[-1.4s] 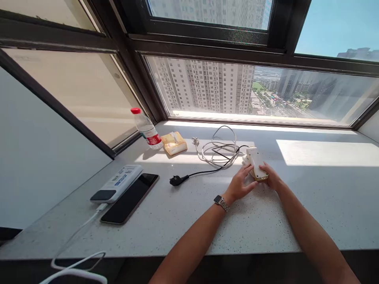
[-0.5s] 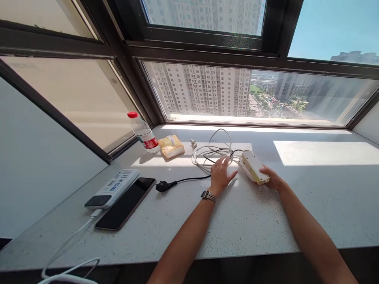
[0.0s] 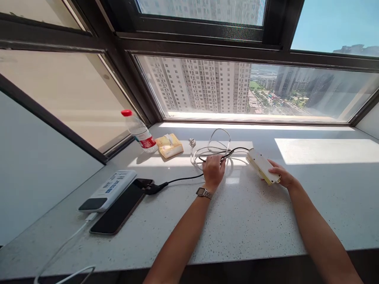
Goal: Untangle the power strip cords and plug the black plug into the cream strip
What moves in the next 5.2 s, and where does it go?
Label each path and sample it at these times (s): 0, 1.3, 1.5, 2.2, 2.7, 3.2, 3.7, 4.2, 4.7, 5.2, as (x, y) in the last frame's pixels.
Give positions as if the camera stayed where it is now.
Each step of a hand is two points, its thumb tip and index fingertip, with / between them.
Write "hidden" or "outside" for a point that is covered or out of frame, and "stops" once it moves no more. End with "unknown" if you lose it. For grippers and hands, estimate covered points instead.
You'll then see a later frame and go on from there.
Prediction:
cream power strip: (264, 166) (274, 159) (278, 159) (272, 155) (280, 152) (272, 154) (257, 162) (230, 166) (208, 159) (187, 159)
white power strip: (255, 166) (264, 159) (268, 159) (266, 156) (266, 154) (265, 153) (249, 162) (238, 159) (217, 150) (195, 146)
black cord with plug: (192, 177) (233, 166) (235, 166) (228, 161) (226, 154) (240, 176) (239, 179) (242, 177) (238, 175) (239, 169)
grey cord with plug: (213, 150) (229, 151) (228, 152) (235, 151) (237, 151) (234, 157) (226, 157) (244, 159) (243, 161) (252, 157)
left hand: (224, 160)/(224, 158) (232, 170)/(227, 157) (232, 171)/(226, 159) (233, 164)/(227, 159) (224, 155)/(221, 158) (242, 171)/(233, 163) (239, 168)/(237, 166) (231, 160)/(237, 159) (203, 150)/(223, 150) (180, 147)/(200, 144)
right hand: (270, 169)/(260, 160) (282, 165)/(269, 159) (287, 163)/(273, 160) (272, 158)/(274, 151) (281, 156)/(285, 150) (276, 159)/(271, 151) (263, 168)/(257, 157) (247, 174)/(242, 163) (245, 176)/(246, 173) (285, 158)/(285, 157)

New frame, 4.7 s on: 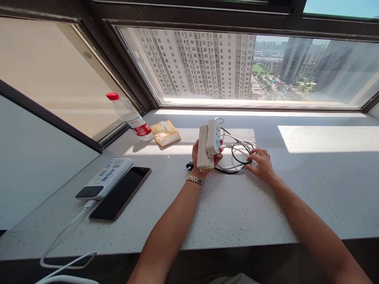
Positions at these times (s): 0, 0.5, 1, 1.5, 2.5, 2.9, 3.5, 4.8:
cream power strip: (204, 148) (179, 147) (203, 147) (201, 151) (196, 151) stops
white power strip: (214, 137) (187, 133) (215, 142) (213, 147) (209, 154) stops
black cord with plug: (237, 164) (238, 158) (243, 160) (245, 162) (252, 165) (252, 165) (253, 167) (246, 162)
grey cord with plug: (243, 150) (253, 146) (260, 146) (266, 148) (260, 151) (259, 152) (267, 156) (261, 151)
left hand: (198, 137)/(221, 138) (172, 134)/(195, 131) (202, 138)/(212, 140) (210, 149)/(203, 141) (243, 166)/(244, 165) (249, 165)/(245, 159) (242, 170)/(245, 164) (239, 156)/(235, 162)
right hand: (244, 165)/(246, 162) (288, 146)/(287, 145) (267, 153)/(264, 146) (263, 147)/(266, 147) (262, 149)/(265, 153) (260, 152)/(265, 157) (289, 141)/(290, 151) (262, 174)/(267, 174)

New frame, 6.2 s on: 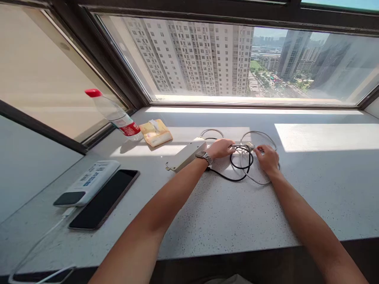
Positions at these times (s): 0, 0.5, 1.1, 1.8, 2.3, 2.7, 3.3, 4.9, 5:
black cord with plug: (242, 163) (242, 163) (242, 167) (250, 167) (252, 168) (250, 167) (243, 158) (245, 166) (245, 166)
grey cord with plug: (258, 150) (257, 151) (257, 150) (259, 152) (260, 148) (259, 148) (260, 149) hidden (282, 194)
left hand: (235, 152)/(236, 148) (239, 145)/(237, 144) (242, 144)/(239, 148) (245, 158)/(242, 155) (230, 183)/(226, 185) (271, 191)/(265, 191) (239, 162)/(240, 160) (223, 144)/(226, 149) (226, 145)/(229, 149)
right hand: (255, 148)/(256, 149) (255, 148)/(256, 151) (250, 151)/(251, 154) (256, 152)/(258, 162) (258, 151)/(262, 161) (252, 153)/(258, 164) (251, 171)/(244, 159) unknown

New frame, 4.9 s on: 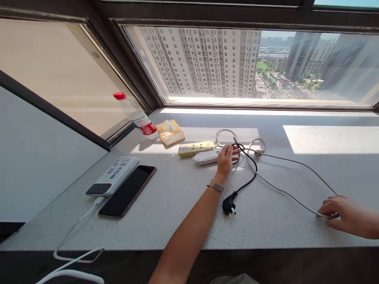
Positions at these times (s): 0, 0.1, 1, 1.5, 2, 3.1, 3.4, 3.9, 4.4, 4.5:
black cord with plug: (253, 166) (254, 165) (256, 164) (257, 163) (258, 162) (262, 166) (261, 166) (262, 166) (260, 167) (258, 167)
grey cord with plug: hidden (291, 195) (279, 216) (292, 232) (292, 232) (288, 232) (290, 235) (290, 239) (286, 242) (286, 242)
left hand: (233, 144)/(236, 149) (236, 145)/(238, 149) (230, 143)/(234, 148) (233, 143)/(236, 147) (237, 145)/(238, 148) (246, 148)/(246, 151) (245, 148)/(246, 149) (247, 149)/(251, 152) (243, 148)/(252, 147) (244, 148)/(251, 146)

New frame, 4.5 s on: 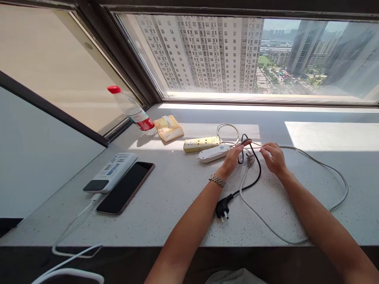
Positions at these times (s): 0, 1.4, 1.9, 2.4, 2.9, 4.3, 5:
white power strip: (213, 153) (213, 153) (219, 151) (216, 135) (218, 111) (239, 146) (244, 150)
black cord with plug: (259, 164) (260, 169) (260, 167) (263, 166) (263, 166) (268, 164) (269, 165)
grey cord with plug: (286, 241) (297, 234) (294, 230) stops
left hand: (245, 145)/(252, 143) (259, 166)/(247, 173) (231, 156)/(229, 146) (226, 137)/(223, 127) (225, 118)/(225, 106) (245, 149)/(246, 143) (228, 150)/(235, 148)
right hand: (261, 149)/(258, 155) (282, 161)/(281, 163) (251, 155)/(257, 151) (259, 152)/(257, 148) (260, 153)/(256, 150) (271, 148)/(266, 137) (270, 149)/(266, 138)

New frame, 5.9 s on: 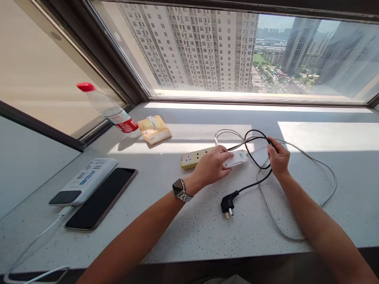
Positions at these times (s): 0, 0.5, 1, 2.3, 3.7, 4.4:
white power strip: (233, 160) (124, 110) hidden (228, 92) (250, 136) (273, 144)
grey cord with plug: (288, 237) (293, 240) hidden (297, 239) (289, 237) (290, 245)
left hand: (229, 166)/(233, 157) (88, 91)/(101, 84) unknown
right hand: (269, 146)/(267, 138) (269, 145)/(268, 139) (271, 143)/(269, 141) (274, 140)/(268, 148) (260, 137)/(249, 131) (265, 143)/(273, 145)

